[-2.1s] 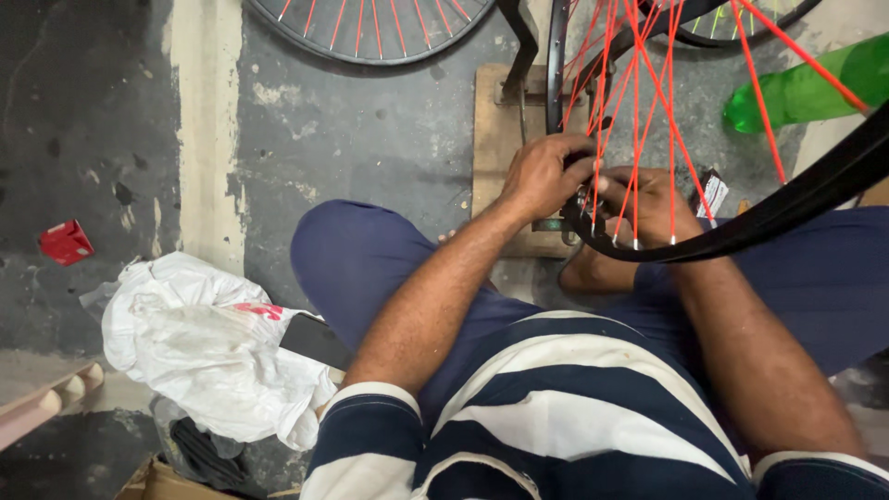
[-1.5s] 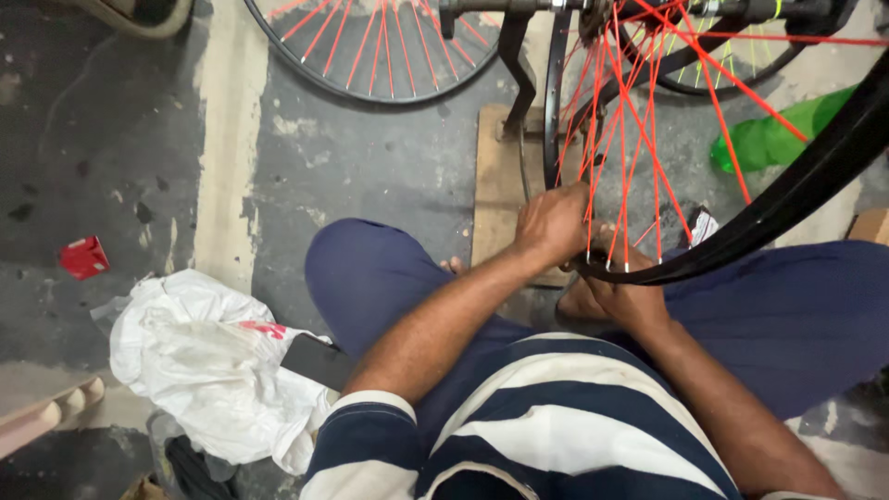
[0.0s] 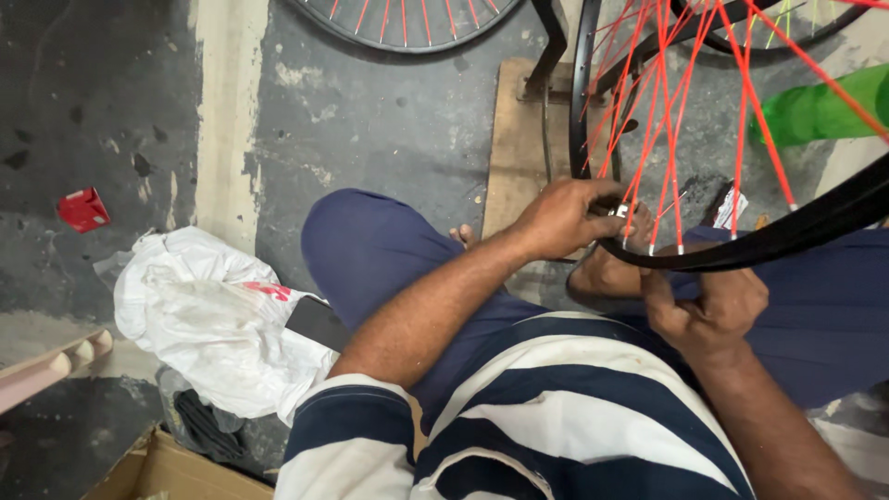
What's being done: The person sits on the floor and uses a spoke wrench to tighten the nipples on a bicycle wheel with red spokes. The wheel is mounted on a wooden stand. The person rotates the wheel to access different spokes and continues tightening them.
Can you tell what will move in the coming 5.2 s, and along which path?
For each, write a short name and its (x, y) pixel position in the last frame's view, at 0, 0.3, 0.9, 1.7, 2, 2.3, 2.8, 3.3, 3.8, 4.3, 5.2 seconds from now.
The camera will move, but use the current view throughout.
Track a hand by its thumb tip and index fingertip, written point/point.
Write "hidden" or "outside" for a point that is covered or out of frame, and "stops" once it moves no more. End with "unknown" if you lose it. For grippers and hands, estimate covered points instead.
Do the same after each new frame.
black bicycle wheel with red spokes: (694, 104) (699, 102) (719, 89) (696, 108) (695, 115) (696, 117) (696, 115) (701, 121) (696, 97) (730, 12) (701, 96)
small round metal spoke wrench: (621, 212) (617, 216) (625, 222) (607, 214) (607, 214) (605, 220) (597, 218) (598, 218) (599, 219) (611, 220) (580, 164)
left hand: (622, 228)/(626, 195) (629, 226)/(623, 202) (625, 239)/(646, 206) (643, 191)/(625, 123) (640, 190)/(623, 127) (640, 191)/(625, 131) (632, 182)/(621, 135) (600, 218)/(613, 182) (605, 221)/(615, 204) (612, 228)/(625, 205) (598, 185)/(593, 160)
right hand: (650, 258)/(668, 252) (649, 259)/(667, 249) (689, 250)/(693, 229) (628, 221)/(626, 191) (615, 219)/(604, 190) (618, 225)/(598, 200) (603, 231)/(597, 206) (614, 227)/(621, 203) (598, 245)/(607, 226) (610, 254)/(630, 229) (621, 258)/(635, 248)

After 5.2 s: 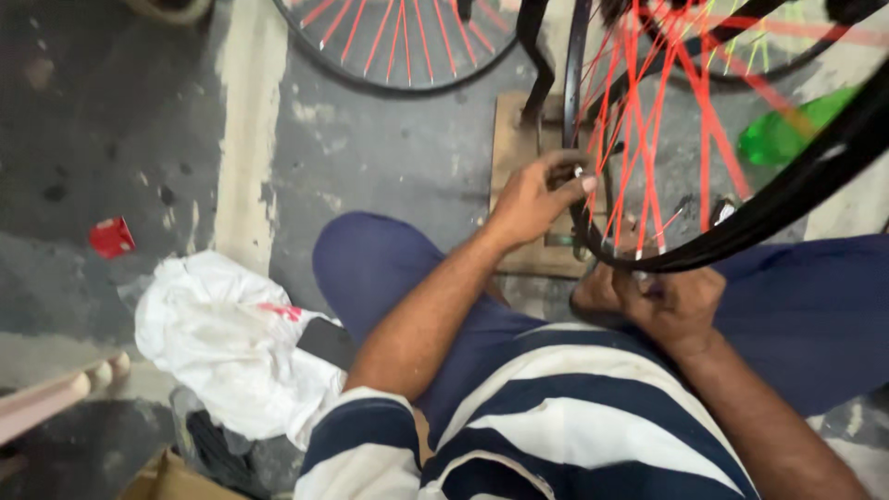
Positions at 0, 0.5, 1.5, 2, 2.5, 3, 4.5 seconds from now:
black bicycle wheel with red spokes: (688, 104) (664, 118) (678, 126) (673, 139) (669, 159) (671, 168) (663, 172)
small round metal spoke wrench: (578, 174) (593, 214) (581, 213) (569, 227) hidden hidden hidden
left hand: (595, 193)/(590, 169) (601, 226)/(592, 201) (584, 228)/(579, 187) (572, 198)/(567, 183) (580, 198)/(566, 146) stops
right hand: (621, 262)/(633, 252) (627, 264)/(636, 249) (596, 221)/(580, 201) (580, 233)/(563, 206) (576, 203)/(580, 182) (572, 218)/(577, 197) (568, 224)/(576, 196)

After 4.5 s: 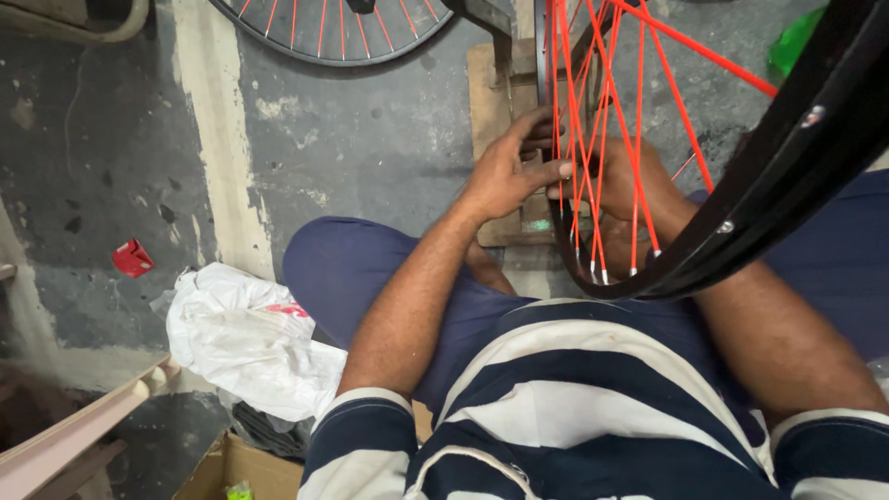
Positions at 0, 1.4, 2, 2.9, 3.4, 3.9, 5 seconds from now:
black bicycle wheel with red spokes: (667, 118) (643, 115) (645, 113) (666, 85) (664, 50) (679, 64) (659, 79)
small round metal spoke wrench: hidden (613, 174) (617, 165) (580, 170) (583, 184) (585, 172) (598, 182)
left hand: (571, 171)/(552, 104) (548, 258)/(557, 232) (561, 267)/(555, 250) (585, 136)/(585, 117) (585, 203)/(599, 168) (603, 184)/(595, 148) (603, 199)/(618, 161)
right hand: (560, 191)/(568, 155) (612, 179)/(627, 162) (609, 173)/(620, 153) (576, 179)/(585, 157) (591, 235)/(588, 199) (585, 222)/(593, 205) (609, 240)/(619, 234)

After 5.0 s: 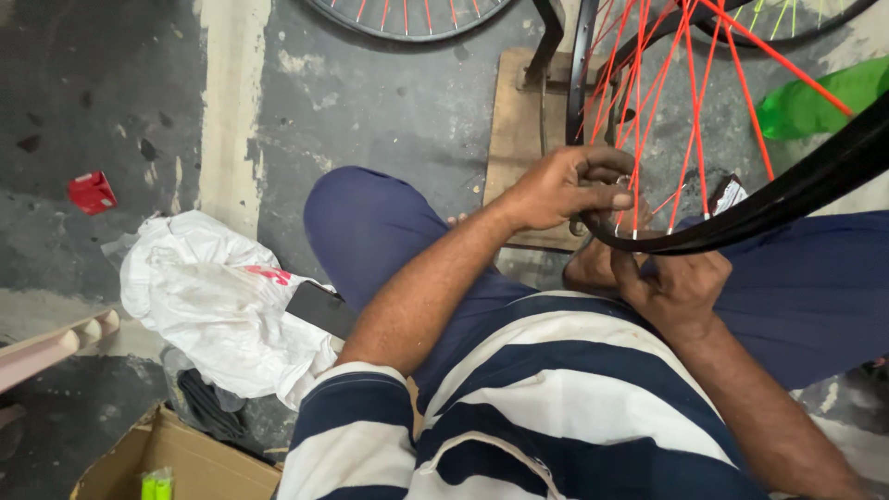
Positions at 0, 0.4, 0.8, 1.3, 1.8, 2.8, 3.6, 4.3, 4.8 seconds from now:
small round metal spoke wrench: (621, 185) (596, 179) (609, 191) (610, 201) (612, 201) (597, 182) (591, 179) (589, 193) (588, 197)
left hand: (626, 200)/(641, 170) (609, 185)/(602, 163) (612, 203)/(617, 175) (630, 210)/(631, 175) (620, 219)/(644, 181) (606, 147)/(607, 135) (614, 135)/(599, 88) stops
right hand: (622, 241)/(635, 235) (627, 246)/(647, 238) (633, 245)/(650, 238) (611, 247)/(623, 236) (626, 239)/(637, 216) (607, 183)/(610, 164) (602, 181)/(600, 156) (595, 195)/(586, 177) (574, 198)/(601, 200)

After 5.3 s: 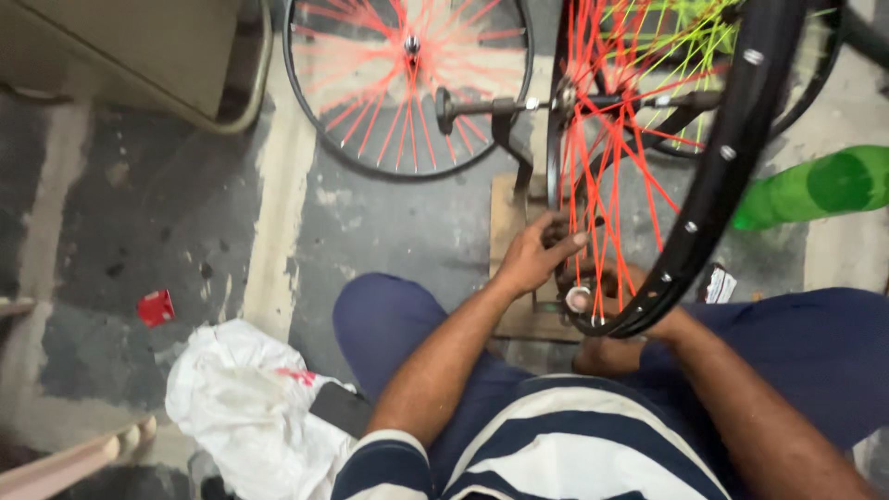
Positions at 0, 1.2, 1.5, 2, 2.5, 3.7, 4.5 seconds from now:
black bicycle wheel with red spokes: (646, 125) (577, 91) (648, 105) (616, 201) (616, 226) (622, 242) (623, 238)
small round metal spoke wrench: (578, 299) hidden hidden (613, 290) (610, 282) (587, 311) (593, 325)
left hand: (581, 238)/(571, 216) (552, 215)/(547, 202) (590, 247)/(587, 233) (563, 346)/(569, 316) stops
right hand: (579, 301)/(574, 282) (537, 287)/(553, 275) (568, 272)/(559, 260) (618, 300)/(622, 291) (607, 290)/(605, 280) (582, 316)/(578, 308) (590, 310)/(584, 313)

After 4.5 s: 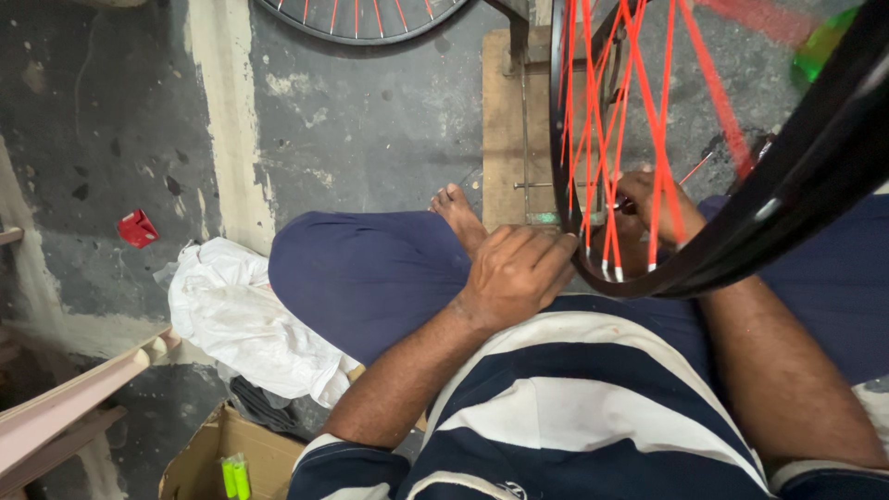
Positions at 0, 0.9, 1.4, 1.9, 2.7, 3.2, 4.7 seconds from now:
black bicycle wheel with red spokes: (667, 118) (664, 110) (679, 96) (685, 77) (693, 50) (698, 47) (708, 37)
small round metal spoke wrench: (620, 204) (611, 176) (637, 164) (607, 171) (599, 179) (614, 185) (609, 166)
left hand: (571, 266)/(571, 237) (564, 259)/(569, 232) (599, 127)/(577, 73) (606, 136)/(605, 116) (612, 191)/(601, 157) (630, 198)/(614, 148) (607, 137)/(605, 117)
right hand: (618, 186)/(610, 188) (611, 181)/(599, 178) (642, 174)/(644, 153) (613, 190)/(615, 153) (591, 225)/(601, 211) (604, 229)/(621, 229) (642, 177)/(643, 144)

